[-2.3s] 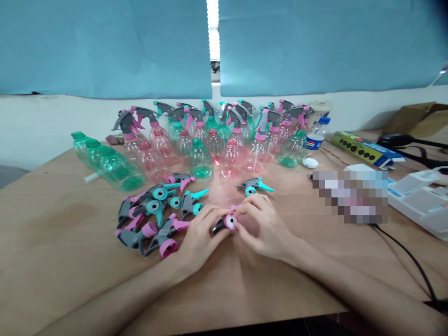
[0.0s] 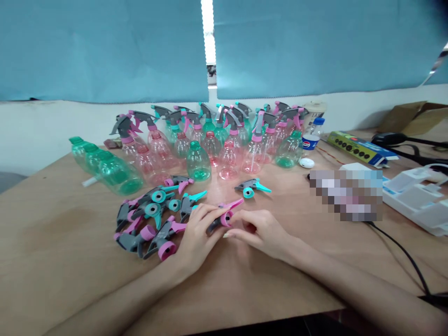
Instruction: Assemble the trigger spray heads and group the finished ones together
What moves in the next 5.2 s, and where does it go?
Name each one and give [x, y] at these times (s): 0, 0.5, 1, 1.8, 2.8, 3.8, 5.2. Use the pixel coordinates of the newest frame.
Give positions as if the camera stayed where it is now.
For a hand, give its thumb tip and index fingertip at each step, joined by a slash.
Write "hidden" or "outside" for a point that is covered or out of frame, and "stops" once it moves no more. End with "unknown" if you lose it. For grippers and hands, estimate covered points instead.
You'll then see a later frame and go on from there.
pink and grey trigger spray head: [223, 217] [226, 219] [218, 206] [280, 185] [276, 185] stops
teal and grey trigger spray head: [188, 203] [188, 203] [188, 203] [188, 203] [201, 207] [223, 222] [229, 224]
left hand: [227, 224]/[230, 211] [231, 226]/[231, 214] [222, 211]/[222, 202] [276, 192]/[281, 191] [205, 214]/[210, 208] [229, 233]/[229, 220] [237, 239]/[237, 231]
right hand: [228, 235]/[230, 228] [230, 234]/[232, 227] [258, 186]/[256, 179] [291, 162]/[290, 162] [236, 217]/[238, 216] [229, 234]/[227, 225] [226, 242]/[237, 245]

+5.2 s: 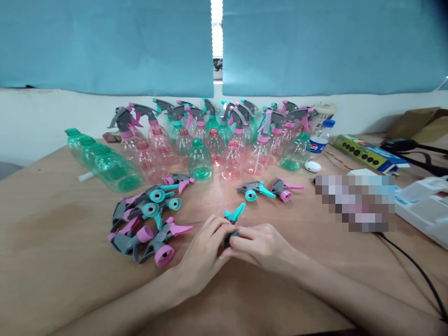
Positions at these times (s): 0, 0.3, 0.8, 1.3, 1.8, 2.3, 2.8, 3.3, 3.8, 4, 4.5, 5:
teal and grey trigger spray head: [232, 230] [230, 229] [229, 228] [229, 227] [230, 226] [232, 227] [229, 221] [230, 221] [232, 226] [232, 227] [227, 219] [225, 218]
left hand: [240, 247]/[240, 238] [239, 243]/[240, 235] [234, 242]/[238, 228] [231, 241]/[237, 227] [227, 240]/[236, 225] [230, 238]/[238, 227] [233, 233]/[235, 221] [231, 234]/[235, 222] [233, 241]/[237, 228] [231, 240]/[237, 228] [229, 233]/[230, 224] [226, 229]/[229, 220]
right hand: [229, 250]/[239, 253] [232, 245]/[239, 251] [236, 228]/[240, 232] [240, 239]/[241, 230] [244, 240]/[244, 234] [243, 236]/[241, 232] [239, 231]/[237, 229] [236, 234]/[230, 230] [237, 235]/[236, 235] [240, 232]/[238, 237] [247, 226]/[248, 226] [239, 231]/[239, 220]

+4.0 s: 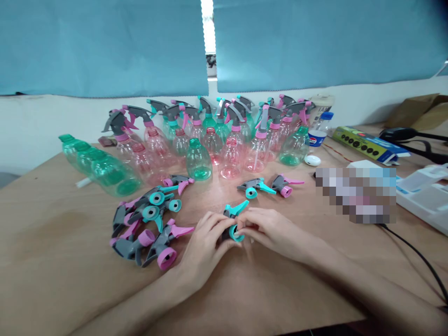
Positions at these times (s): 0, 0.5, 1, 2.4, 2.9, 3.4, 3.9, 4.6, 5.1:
teal and grey trigger spray head: [233, 227] [226, 220] [224, 218] [233, 223] stops
left hand: [233, 238]/[238, 227] [231, 232]/[232, 223] [228, 229]/[230, 219] [237, 236]/[238, 221] stops
right hand: [242, 231]/[240, 236] [248, 224]/[249, 224] [241, 230]/[240, 218] [252, 212]/[242, 203] [245, 231]/[244, 232] [244, 233]/[242, 231] [243, 233]/[243, 230] [242, 234]/[240, 230] [240, 232]/[237, 228]

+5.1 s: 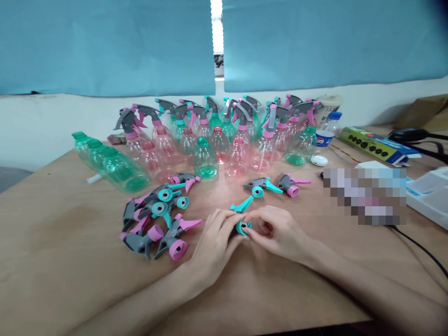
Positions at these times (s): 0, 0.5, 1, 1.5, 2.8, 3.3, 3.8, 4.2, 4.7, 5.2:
teal and grey trigger spray head: [241, 222] [238, 222] [240, 225] [232, 202] [279, 184] [273, 189] stops
pink and grey trigger spray head: [175, 235] [175, 235] [175, 235] [175, 235] [175, 235] [175, 235] [175, 243] [229, 223] [230, 215] [232, 216]
left hand: [243, 235]/[247, 221] [243, 234]/[247, 220] [245, 234]/[249, 224] [239, 208]/[238, 196] [288, 197]/[286, 178] [202, 201]/[209, 196] [176, 250]/[191, 242] [237, 231]/[238, 221] [237, 223]/[236, 215] [238, 222]/[238, 215]
right hand: [247, 229]/[245, 224] [248, 230]/[244, 227] [249, 232]/[247, 230] [251, 223]/[249, 232] [241, 235]/[248, 240] [246, 221]/[248, 221] [245, 226]/[246, 225] [244, 230]/[241, 228] [245, 229]/[238, 220] [241, 231]/[235, 218]

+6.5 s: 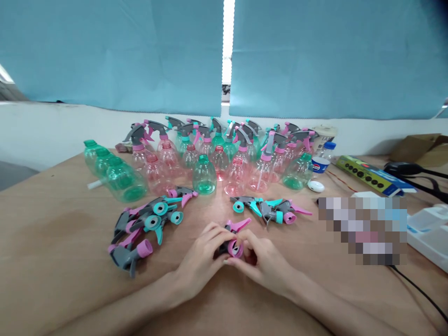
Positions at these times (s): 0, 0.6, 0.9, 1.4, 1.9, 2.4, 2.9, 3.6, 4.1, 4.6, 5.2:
left hand: [236, 255]/[240, 247] [236, 254]/[240, 242] [234, 251]/[238, 236] [238, 256]/[241, 238] [240, 254]/[241, 237] [236, 250]/[240, 234] [235, 248]/[241, 234] [236, 249]/[242, 237] [233, 245]/[236, 233] stops
right hand: [229, 261]/[237, 253] [232, 255]/[240, 257] [239, 243]/[241, 243] [244, 243]/[240, 245] [244, 245]/[238, 241] [244, 241]/[239, 241] [244, 247]/[239, 243] [240, 247]/[237, 247] [238, 249]/[239, 246] [233, 258]/[234, 245] [233, 261]/[233, 249]

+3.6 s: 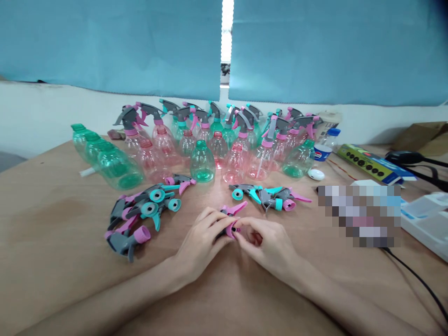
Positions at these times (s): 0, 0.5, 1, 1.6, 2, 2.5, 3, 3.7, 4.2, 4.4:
pink and grey trigger spray head: [229, 228] [226, 223] [226, 225] [227, 226] [227, 226] [227, 225] [225, 222] [230, 211] [252, 192] [252, 198]
left hand: [234, 235]/[240, 223] [231, 231]/[234, 219] [233, 232]/[236, 220] [231, 233]/[237, 219] [231, 233]/[238, 219] [232, 233]/[237, 218] [229, 229]/[234, 216] [235, 216]/[240, 204] [252, 212]/[262, 195] [225, 219]/[236, 202]
right hand: [238, 233]/[235, 233] [236, 235]/[237, 232] [231, 243]/[232, 231] [231, 246]/[230, 235] [232, 245]/[229, 238] [236, 238]/[231, 227] [231, 254]/[227, 233] [260, 208]/[261, 203] [250, 217]/[249, 224] [243, 223]/[244, 233]

